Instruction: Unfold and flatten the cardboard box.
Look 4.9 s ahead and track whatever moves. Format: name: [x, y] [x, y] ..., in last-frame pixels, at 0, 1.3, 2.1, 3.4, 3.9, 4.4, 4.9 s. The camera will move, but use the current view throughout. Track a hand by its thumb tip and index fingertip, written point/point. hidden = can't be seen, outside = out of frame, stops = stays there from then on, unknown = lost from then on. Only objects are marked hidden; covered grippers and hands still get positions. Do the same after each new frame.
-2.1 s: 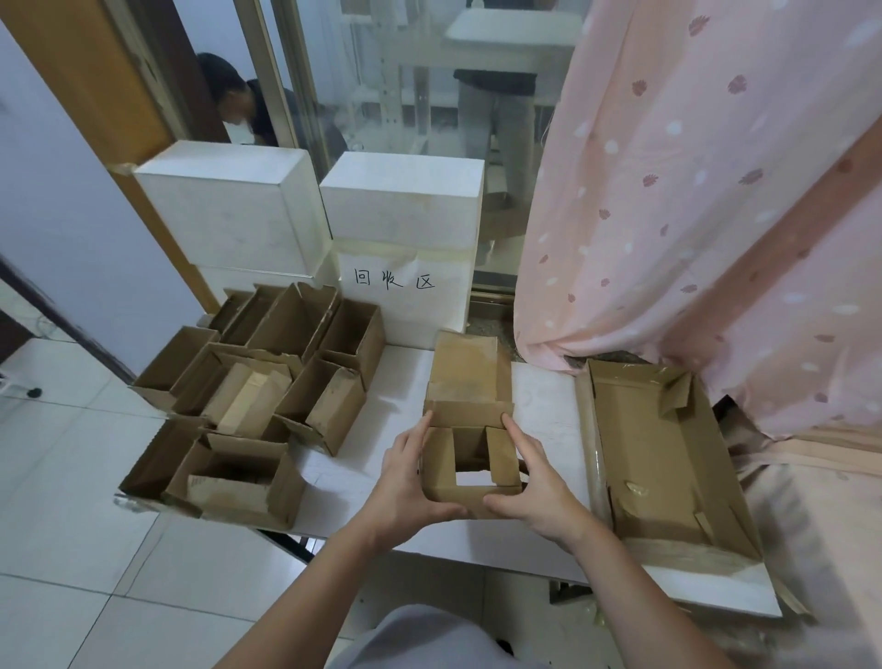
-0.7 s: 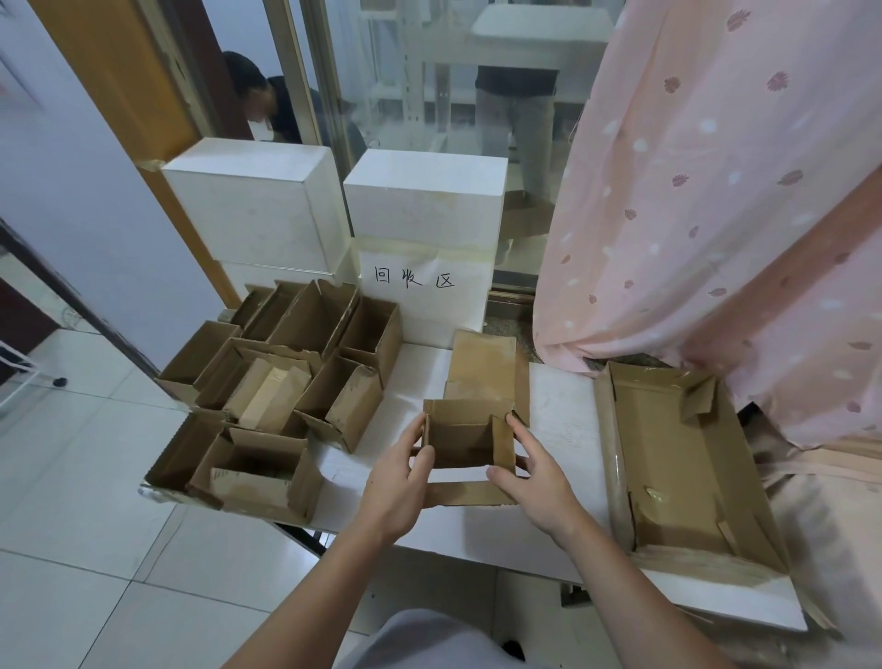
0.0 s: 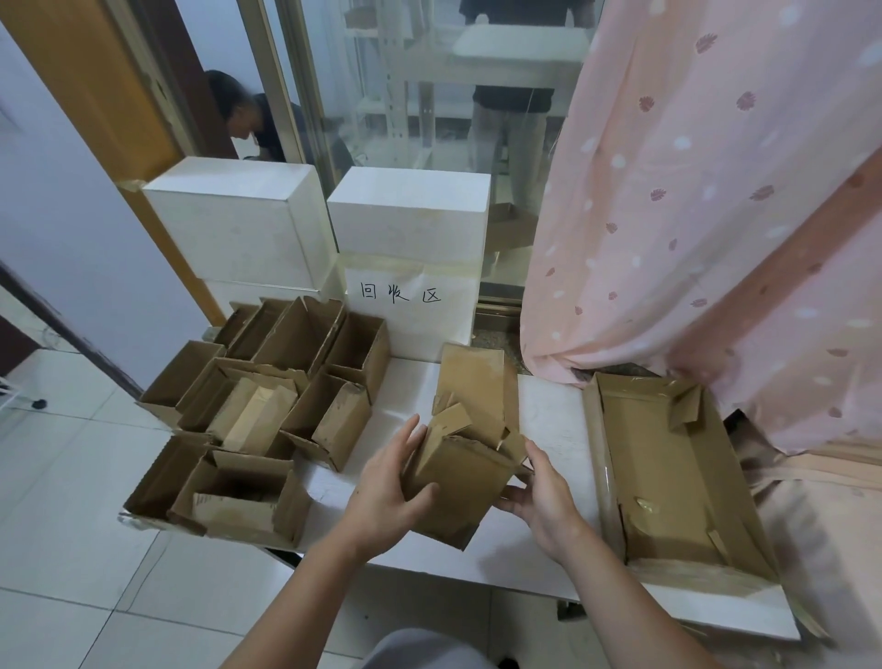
small brown cardboard box with striped print: [462, 476] [457, 454] [458, 439] [470, 405] [471, 421] [477, 419] [479, 416]
left hand: [445, 483]/[423, 413] [411, 451]/[405, 403] [430, 438]/[424, 389] [459, 413]/[440, 377] [455, 410]/[440, 387] [466, 412]/[445, 390] [474, 426]/[445, 391]
right hand: [524, 441]/[501, 440] [474, 473]/[503, 418] [470, 458]/[505, 407] [489, 412]/[505, 389] [488, 415]/[510, 425] [493, 418]/[498, 403] [480, 431]/[499, 402]

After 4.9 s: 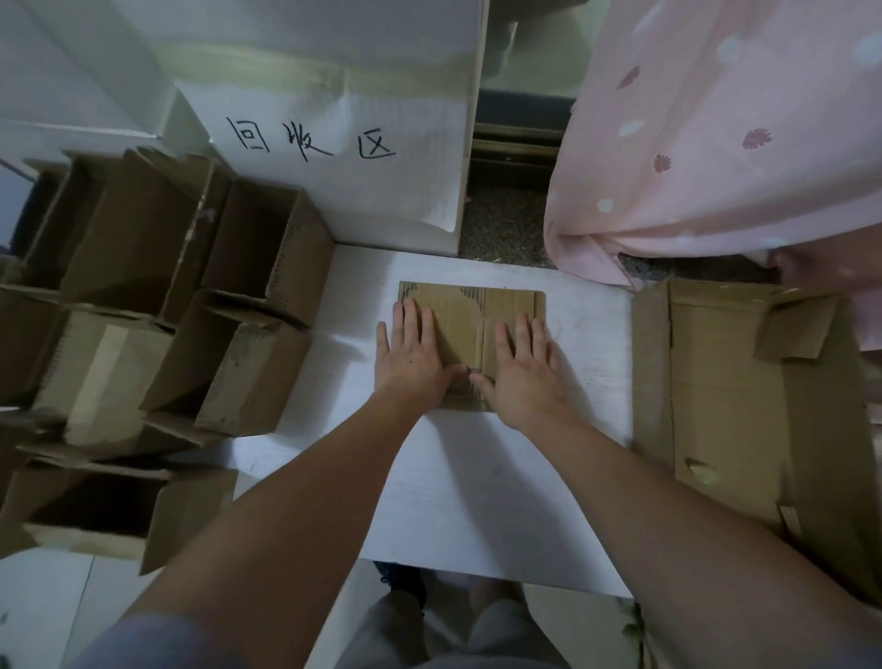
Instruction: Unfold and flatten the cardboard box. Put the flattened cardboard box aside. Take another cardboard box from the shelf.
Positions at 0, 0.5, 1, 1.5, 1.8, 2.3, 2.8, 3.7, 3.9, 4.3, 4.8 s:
left hand: [464, 360]/[421, 304] [450, 368]/[434, 314] [308, 395]/[287, 316] [3, 579]/outside outside outside outside outside outside outside outside
right hand: [472, 369]/[503, 319] [478, 373]/[493, 332] [347, 401]/[344, 324] [51, 549]/[29, 464] [53, 571]/[30, 492] outside outside outside outside outside outside

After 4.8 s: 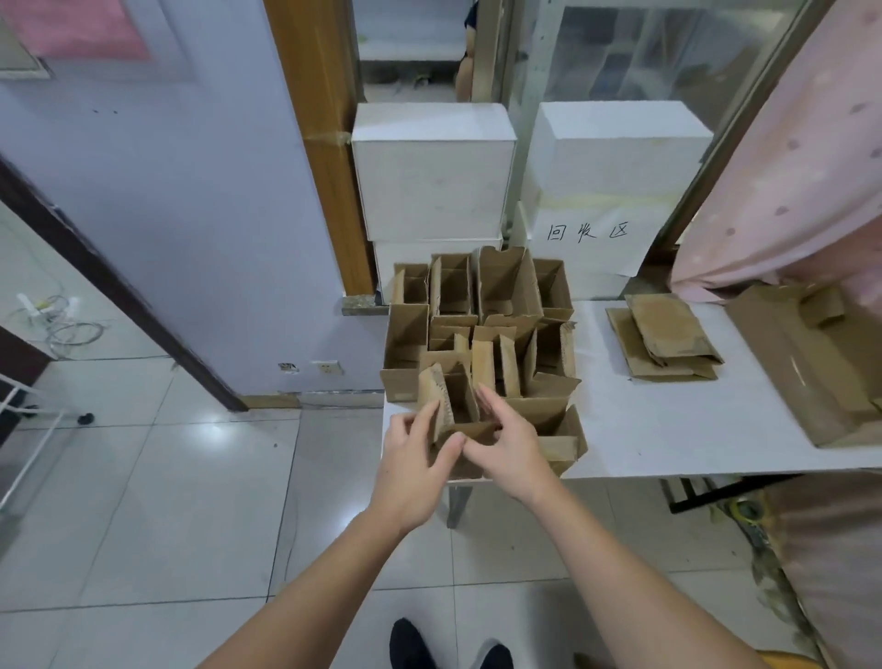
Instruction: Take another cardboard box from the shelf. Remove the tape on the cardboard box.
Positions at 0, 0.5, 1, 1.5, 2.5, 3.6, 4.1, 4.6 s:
narrow taped brown cardboard box: [456, 418] [615, 376] [666, 320] [686, 299] [714, 306] [743, 317] stops
left hand: [458, 431]/[440, 394] [610, 382]/[599, 340] [656, 321]/[670, 285] [698, 300]/[696, 265] [748, 299]/[721, 270] [796, 330]/[729, 285] [809, 319]/[737, 285] [800, 323]/[729, 285]
right hand: [454, 435]/[478, 377] [637, 368]/[646, 343] [683, 320]/[694, 293] [690, 334]/[715, 275] [740, 327]/[733, 281] [769, 321]/[748, 291] [764, 291]/[749, 292] [764, 310]/[757, 303]

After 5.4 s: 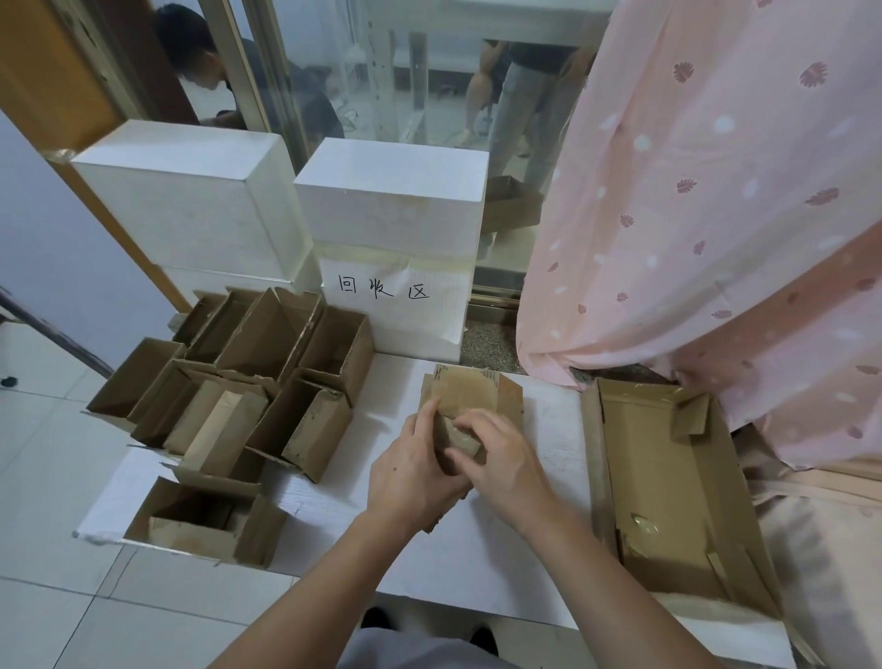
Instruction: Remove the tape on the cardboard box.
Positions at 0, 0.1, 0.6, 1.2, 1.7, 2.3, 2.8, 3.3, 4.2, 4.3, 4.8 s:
narrow taped brown cardboard box: [455, 447] [456, 445] [456, 453] [449, 443] [439, 441] [443, 422] stops
left hand: [473, 464]/[437, 393] [474, 463]/[438, 393] [483, 477]/[442, 404] [469, 461]/[427, 395] [465, 469]/[433, 403] [452, 455]/[426, 393] [463, 452]/[427, 382] [463, 462]/[438, 389] [454, 464]/[424, 398] [452, 463]/[425, 397] [446, 459]/[429, 387]
right hand: [451, 452]/[451, 428] [454, 453]/[452, 425] [472, 422]/[471, 430] [449, 441]/[447, 423] [456, 422]/[460, 434] [428, 427]/[425, 411] [437, 404]/[432, 397] [442, 412]/[422, 400] [433, 426]/[432, 421] [437, 426]/[444, 413] [455, 408]/[453, 408]

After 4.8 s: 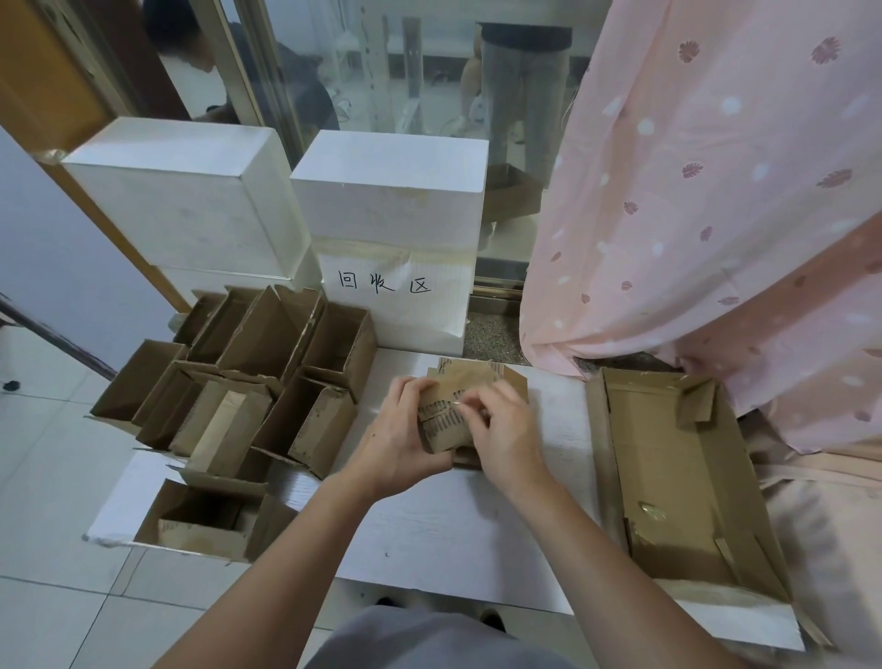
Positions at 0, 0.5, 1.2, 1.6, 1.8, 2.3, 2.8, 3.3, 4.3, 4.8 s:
narrow taped brown cardboard box: [448, 418] [454, 423] [454, 433] [459, 440] [462, 447] [463, 442] [461, 438] [453, 427] [484, 432] [538, 434]
left hand: [453, 455]/[435, 383] [459, 463]/[442, 391] [456, 476]/[427, 426] [481, 479]/[440, 441] [466, 493]/[439, 441] [481, 485]/[445, 434] [478, 480]/[444, 416] [478, 450]/[437, 390] [502, 464]/[465, 403] [550, 476]/[518, 401]
right hand: [461, 404]/[459, 404] [474, 408]/[480, 417] [460, 429]/[461, 423] [470, 441]/[473, 440] [490, 428]/[495, 432] [457, 440]/[463, 419] [478, 417]/[487, 422] [456, 408]/[459, 414] [495, 420]/[494, 421] [557, 420]/[558, 422]

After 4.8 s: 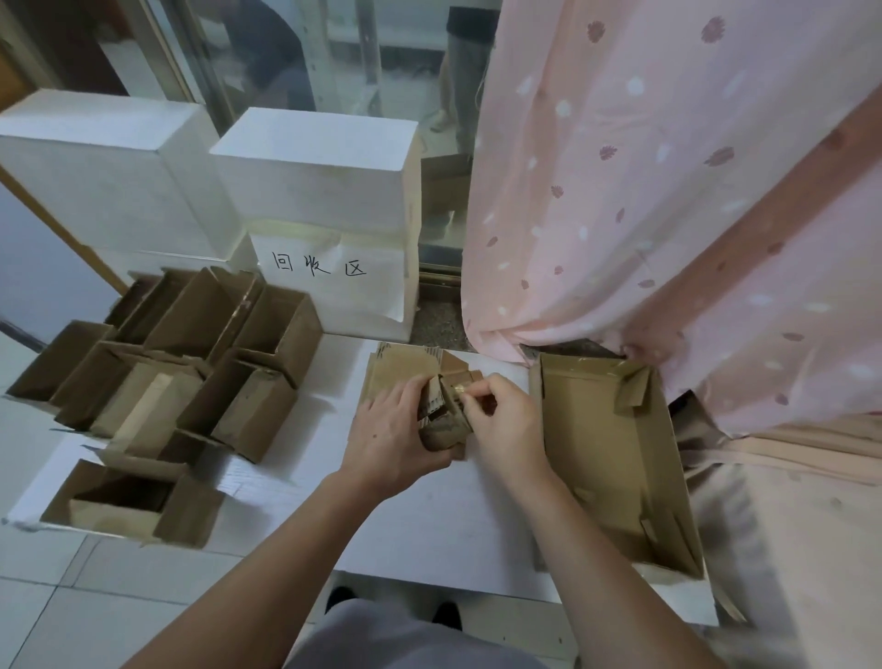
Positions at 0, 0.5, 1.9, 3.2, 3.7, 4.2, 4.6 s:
narrow taped brown cardboard box: [446, 411] [477, 412] [483, 427] [495, 422] [490, 416] [464, 414] [479, 414]
left hand: [455, 451]/[431, 379] [476, 457]/[458, 380] [474, 471]/[459, 396] [481, 466]/[476, 394] [484, 457]/[472, 387] [457, 457]/[441, 387] [469, 458]/[457, 386]
right hand: [465, 397]/[465, 399] [495, 407]/[495, 409] [506, 431]/[502, 418] [526, 421]/[533, 423] [512, 414]/[513, 412] [489, 404]/[484, 409] [519, 404]/[520, 408]

